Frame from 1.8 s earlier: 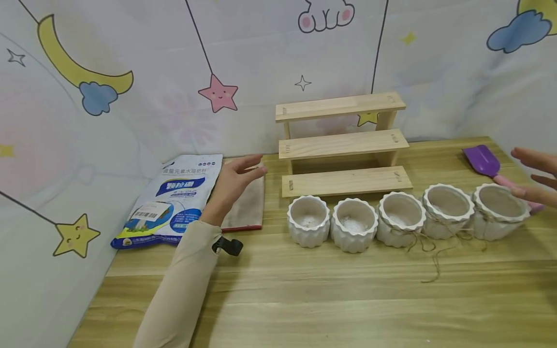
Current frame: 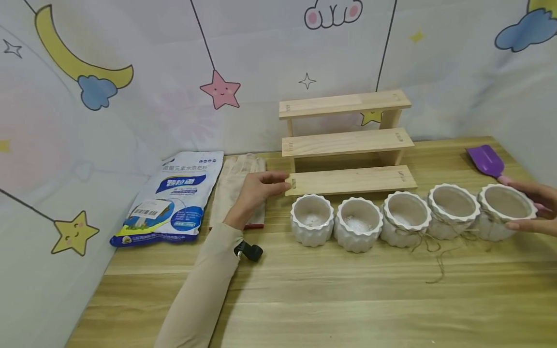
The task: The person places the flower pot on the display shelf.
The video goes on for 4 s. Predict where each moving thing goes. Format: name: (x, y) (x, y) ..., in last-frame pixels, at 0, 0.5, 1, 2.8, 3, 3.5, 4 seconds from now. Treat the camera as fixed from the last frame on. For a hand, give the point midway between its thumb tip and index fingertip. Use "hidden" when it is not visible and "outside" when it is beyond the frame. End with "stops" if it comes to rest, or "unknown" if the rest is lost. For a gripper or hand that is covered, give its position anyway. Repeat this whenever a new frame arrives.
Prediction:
white ribbed flower pot with twine: (503, 212) (504, 213) (513, 203) (504, 133) (486, 126) (434, 116) (406, 104)
right hand: (495, 200) (496, 202) (507, 192) (501, 120) (479, 113) (433, 107) (404, 94)

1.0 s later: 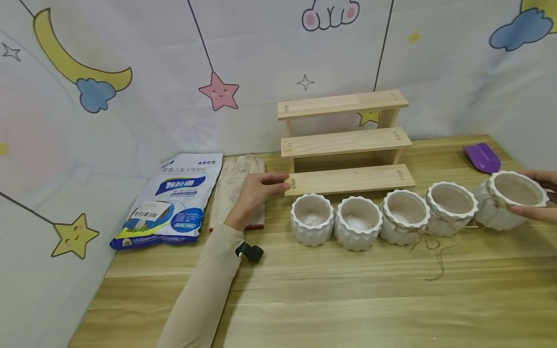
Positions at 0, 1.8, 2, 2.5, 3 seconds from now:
white ribbed flower pot with twine: (510, 200) (500, 131) (482, 124) (432, 115) (403, 103)
right hand: (504, 190) (497, 119) (475, 111) (430, 106) (401, 93)

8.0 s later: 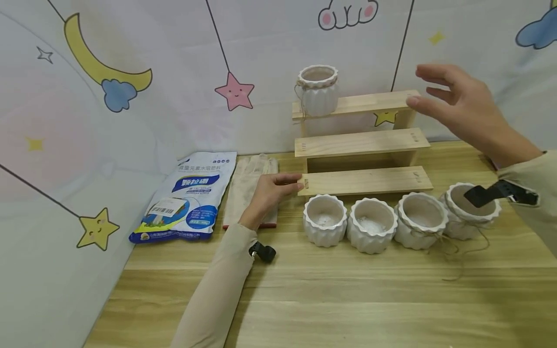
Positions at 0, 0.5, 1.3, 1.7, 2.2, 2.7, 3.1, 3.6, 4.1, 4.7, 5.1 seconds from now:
white ribbed flower pot with twine: (470, 212) (470, 212) (470, 212) (470, 212) (470, 212) (470, 211) (470, 210) (470, 210) (471, 211) (471, 211) (482, 201)
right hand: (407, 88) (461, 127) (481, 168) (479, 180) (469, 191) (466, 197) (464, 199) (465, 199) (465, 200) (467, 199) (480, 189)

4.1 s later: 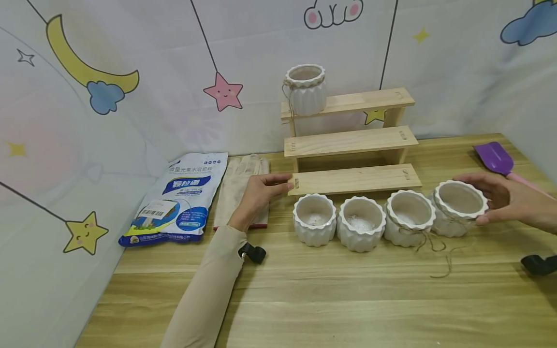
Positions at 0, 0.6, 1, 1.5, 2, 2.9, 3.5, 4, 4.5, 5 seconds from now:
white ribbed flower pot with twine: (459, 208) (459, 207) (469, 197) (472, 176) (452, 153) (409, 110) (374, 94) (360, 87) (353, 85) (349, 85)
right hand: (453, 197) (455, 196) (468, 186) (470, 162) (452, 139) (409, 99) (373, 82) (358, 76) (350, 75) (346, 76)

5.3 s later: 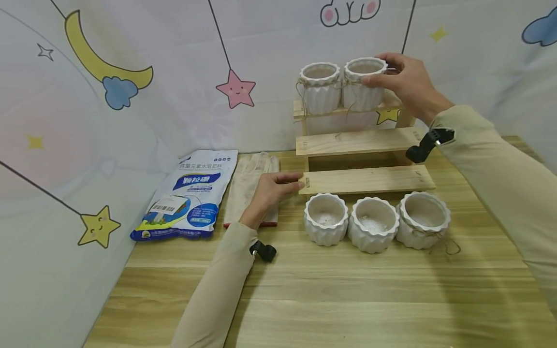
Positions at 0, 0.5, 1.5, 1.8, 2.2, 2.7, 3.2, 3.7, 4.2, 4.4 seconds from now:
right hand: (360, 74) (360, 74) (407, 77) (417, 95) (423, 130) (421, 163) (421, 183) (425, 198) (427, 202) (426, 203)

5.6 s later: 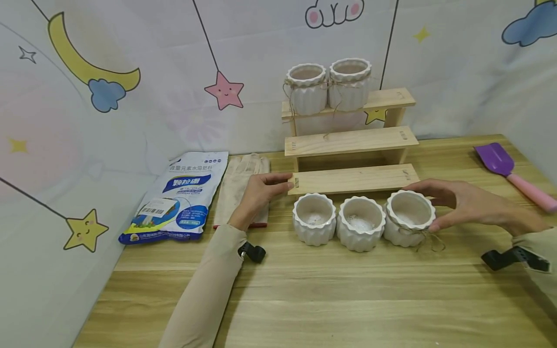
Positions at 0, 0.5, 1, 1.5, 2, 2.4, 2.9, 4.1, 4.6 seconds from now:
white ribbed flower pot with twine: (409, 218) (409, 218) (409, 218) (409, 215) (412, 212) (414, 205) (412, 189) (413, 117) (412, 93)
right hand: (409, 206) (409, 207) (409, 207) (409, 205) (411, 201) (413, 194) (412, 178) (416, 108) (417, 83)

